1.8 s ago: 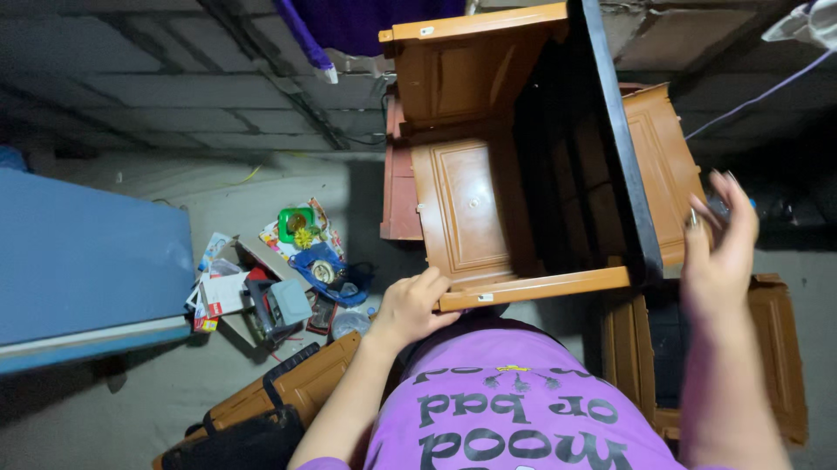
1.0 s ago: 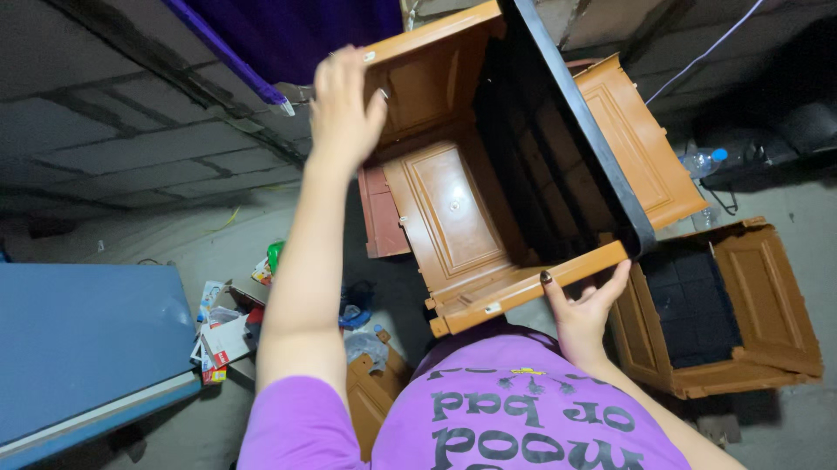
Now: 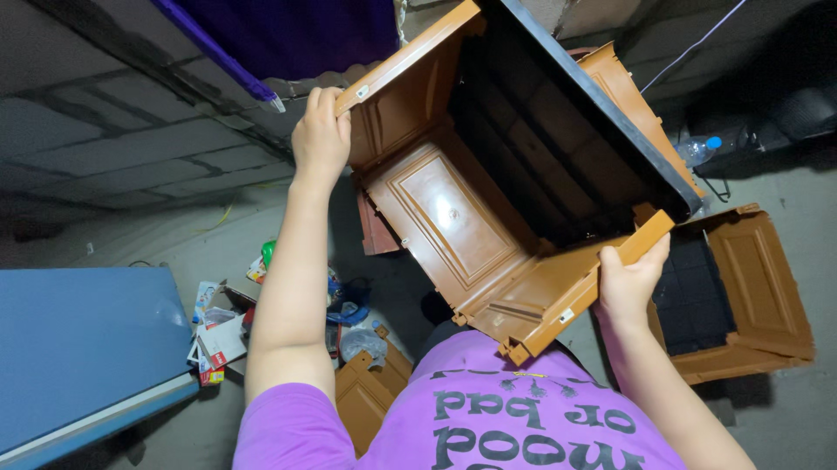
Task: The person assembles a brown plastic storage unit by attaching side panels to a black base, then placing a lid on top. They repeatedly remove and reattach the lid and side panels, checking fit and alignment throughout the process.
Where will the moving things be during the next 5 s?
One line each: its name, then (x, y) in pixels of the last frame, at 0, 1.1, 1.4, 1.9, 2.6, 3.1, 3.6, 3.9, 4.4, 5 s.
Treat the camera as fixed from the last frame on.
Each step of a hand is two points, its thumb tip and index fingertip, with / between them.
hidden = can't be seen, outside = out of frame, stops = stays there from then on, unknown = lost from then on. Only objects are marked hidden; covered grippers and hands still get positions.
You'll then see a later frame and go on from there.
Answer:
brown plastic storage unit with black base: (500, 183) (468, 132) (454, 120) (430, 112) (443, 121) (441, 134) (443, 142) (447, 155) (440, 175) (439, 189)
left hand: (346, 112)/(340, 94) (315, 172)/(302, 159) (317, 185)/(305, 175) (312, 197)/(289, 182) (356, 204)/(337, 172) (343, 243)/(331, 238) (333, 240)/(332, 256) (329, 246)/(327, 260) (314, 220)/(311, 236) (315, 184)/(312, 198)
right hand: (605, 250)/(652, 215) (595, 123)/(625, 66) (576, 85)/(598, 23) (541, 54)/outside (582, 167)/(591, 137) (560, 199)/(568, 187) (568, 201)/(567, 194) (574, 200)/(575, 198) (575, 158)/(574, 160) (558, 116)/(561, 121)

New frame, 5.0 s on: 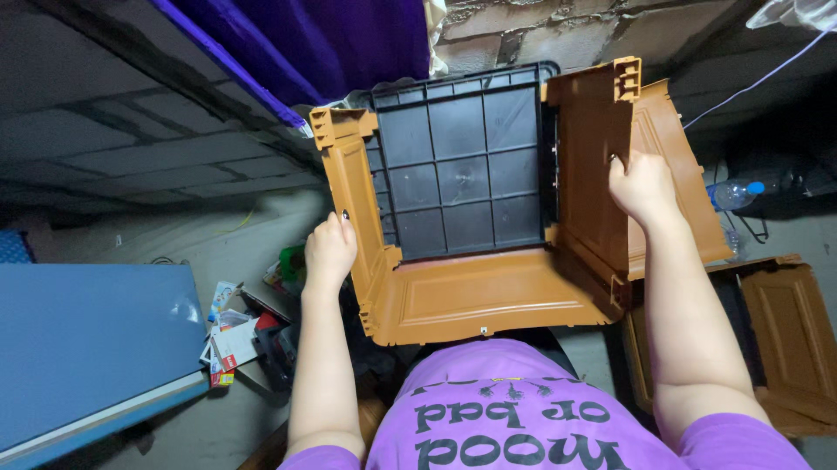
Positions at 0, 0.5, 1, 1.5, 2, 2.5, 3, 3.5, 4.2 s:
loose brown plastic panel: (674, 176) (674, 176) (674, 176) (674, 176) (674, 176) (674, 176) (674, 176) (774, 163) (772, 176)
left hand: (346, 217)/(341, 230) (353, 185)/(350, 194) (359, 177)/(355, 187) (380, 196)/(348, 155) (568, 241)/(588, 210) (767, 307)/(797, 282) (683, 263)/(681, 237) (641, 260)/(616, 239) (628, 245)/(618, 247)
right hand: (614, 157)/(616, 161) (599, 129)/(609, 138) (598, 136)/(609, 144) (636, 167)/(632, 154) (692, 260)/(691, 247) (765, 303)/(761, 285) (741, 273)/(738, 257) (744, 220)/(772, 198) (751, 215)/(751, 206)

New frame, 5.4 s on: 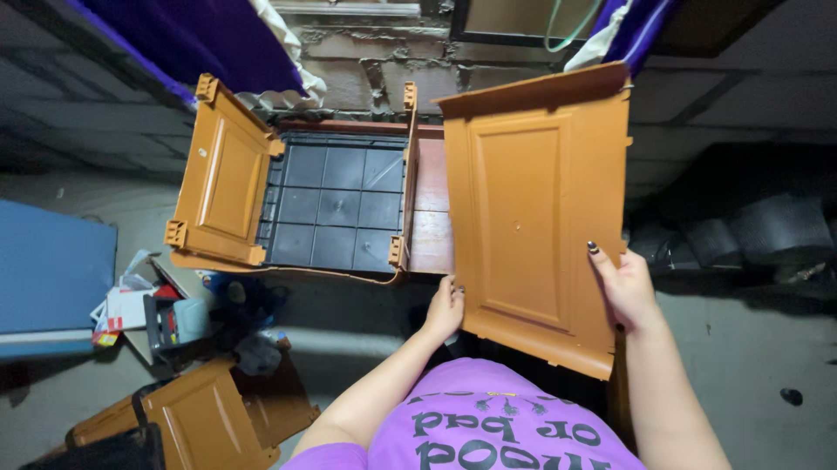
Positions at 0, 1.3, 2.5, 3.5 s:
loose brown plastic panel: (530, 225) (307, 91) (239, 89) (290, 91)
left hand: (459, 292)/(456, 277) (65, 90)/outside (92, 57)/(81, 47) (110, 65)/(103, 56)
right hand: (595, 248)/(583, 247) (314, 125)/(301, 114) (269, 83)/(242, 70) (338, 81)/(339, 70)

